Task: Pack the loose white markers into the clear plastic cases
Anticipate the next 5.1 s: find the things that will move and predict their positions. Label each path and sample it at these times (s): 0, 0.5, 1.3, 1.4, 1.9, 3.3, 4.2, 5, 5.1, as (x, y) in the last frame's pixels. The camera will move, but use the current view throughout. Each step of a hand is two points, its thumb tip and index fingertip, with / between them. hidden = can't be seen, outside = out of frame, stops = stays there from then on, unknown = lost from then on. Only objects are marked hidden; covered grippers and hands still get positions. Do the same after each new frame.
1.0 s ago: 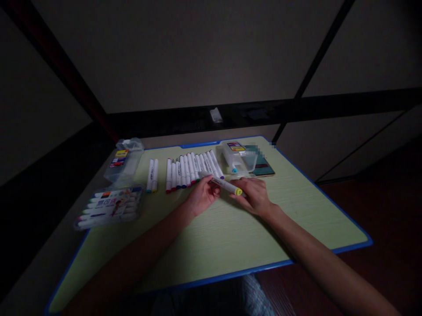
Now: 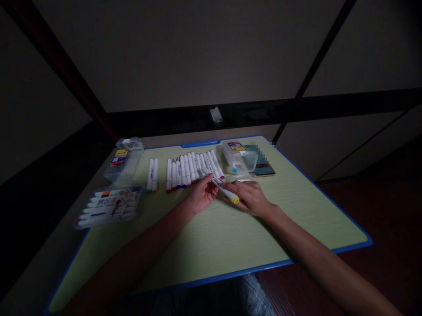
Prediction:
white marker with yellow end: (219, 186) (222, 186) (224, 186) (227, 186) (252, 184) (251, 169) (238, 167) stops
left hand: (214, 174)/(215, 177) (218, 178)/(218, 179) (220, 178)/(222, 178) (221, 179)/(222, 179) (228, 190)/(227, 189) (238, 207)/(240, 201) stops
right hand: (228, 199)/(221, 186) (227, 197)/(224, 188) (229, 196)/(222, 187) (230, 194)/(225, 187) (251, 192)/(249, 183) (250, 173)/(249, 169) (240, 175)/(237, 167) (246, 177)/(239, 165) (246, 177)/(239, 165)

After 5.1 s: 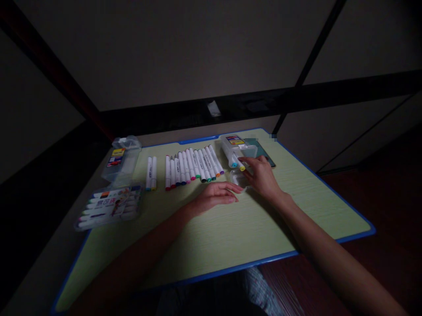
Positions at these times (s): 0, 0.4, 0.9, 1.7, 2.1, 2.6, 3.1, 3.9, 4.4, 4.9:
right hand: (246, 171)/(238, 159) (243, 169)/(239, 161) (243, 169)/(239, 160) (241, 169)/(238, 160) (238, 168)/(237, 159) (239, 166)/(237, 160) (239, 166)/(236, 160) (240, 168)/(236, 160) (242, 167)/(235, 162) (232, 182)/(235, 188)

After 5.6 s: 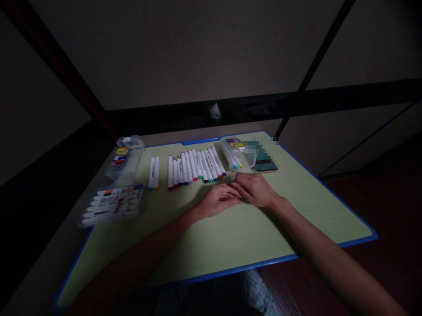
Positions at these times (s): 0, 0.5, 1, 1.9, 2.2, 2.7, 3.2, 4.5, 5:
white marker with red end: (170, 172) (170, 172) (170, 172) (170, 172) (170, 172) (170, 171) (170, 172) (170, 169) (180, 159)
left hand: (241, 204)/(240, 200) (235, 198)/(238, 199) (215, 178)/(219, 176) (170, 170)/(171, 164) (169, 171)/(170, 163) (170, 170)/(169, 162) (171, 171)/(169, 164) (175, 168)/(178, 166) (185, 155)/(193, 153)

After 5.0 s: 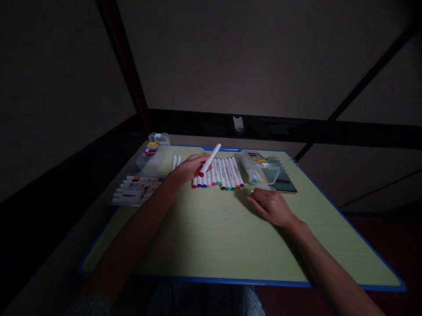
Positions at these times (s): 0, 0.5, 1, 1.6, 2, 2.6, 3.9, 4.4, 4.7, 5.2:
white marker with red end: (210, 161) (233, 176) (231, 178) (232, 183) (234, 186) (236, 188) (238, 193) (242, 192) (247, 190) (251, 190)
left hand: (210, 158)/(217, 158) (232, 175)/(236, 176) (228, 177)/(231, 176) (229, 182)/(231, 178) (232, 184)/(233, 181) (235, 186)/(238, 180) (239, 191)/(239, 184) (238, 188)/(240, 186) (239, 188)/(242, 188) (243, 195)/(246, 192)
right hand: (249, 199)/(255, 206) (249, 199)/(253, 205) (247, 200)/(251, 205) (247, 196)/(244, 196) (246, 200)/(239, 188) (244, 204)/(234, 192) (243, 205)/(233, 194) (247, 202)/(238, 191) (251, 200)/(244, 189) (254, 198)/(248, 189)

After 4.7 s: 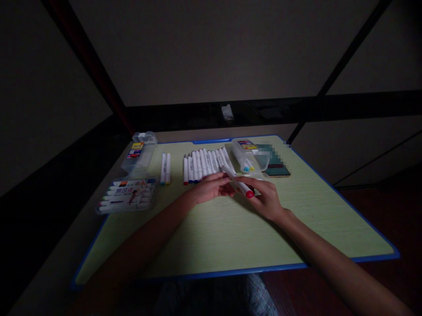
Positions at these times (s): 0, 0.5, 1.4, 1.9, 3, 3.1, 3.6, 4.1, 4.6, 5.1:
white marker with red end: (237, 182) (241, 181) (265, 179) (274, 174) (265, 167) (264, 166) (261, 165) (255, 167) stops
left hand: (230, 180)/(233, 179) (234, 187)/(237, 183) (235, 189)/(237, 184) stops
right hand: (242, 190)/(234, 181) (244, 188)/(239, 180) (262, 180)/(265, 178) (271, 176)/(274, 172) (266, 172)/(266, 167) (265, 172)/(265, 166) (261, 172)/(260, 166) (257, 173)/(254, 166) stops

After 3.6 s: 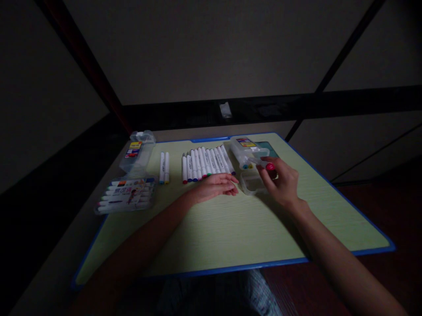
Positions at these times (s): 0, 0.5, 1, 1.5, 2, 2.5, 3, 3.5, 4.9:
white marker with red end: (260, 162) (254, 164) (253, 164) (254, 165) (254, 165) (253, 165) (254, 165) (253, 164) (251, 161)

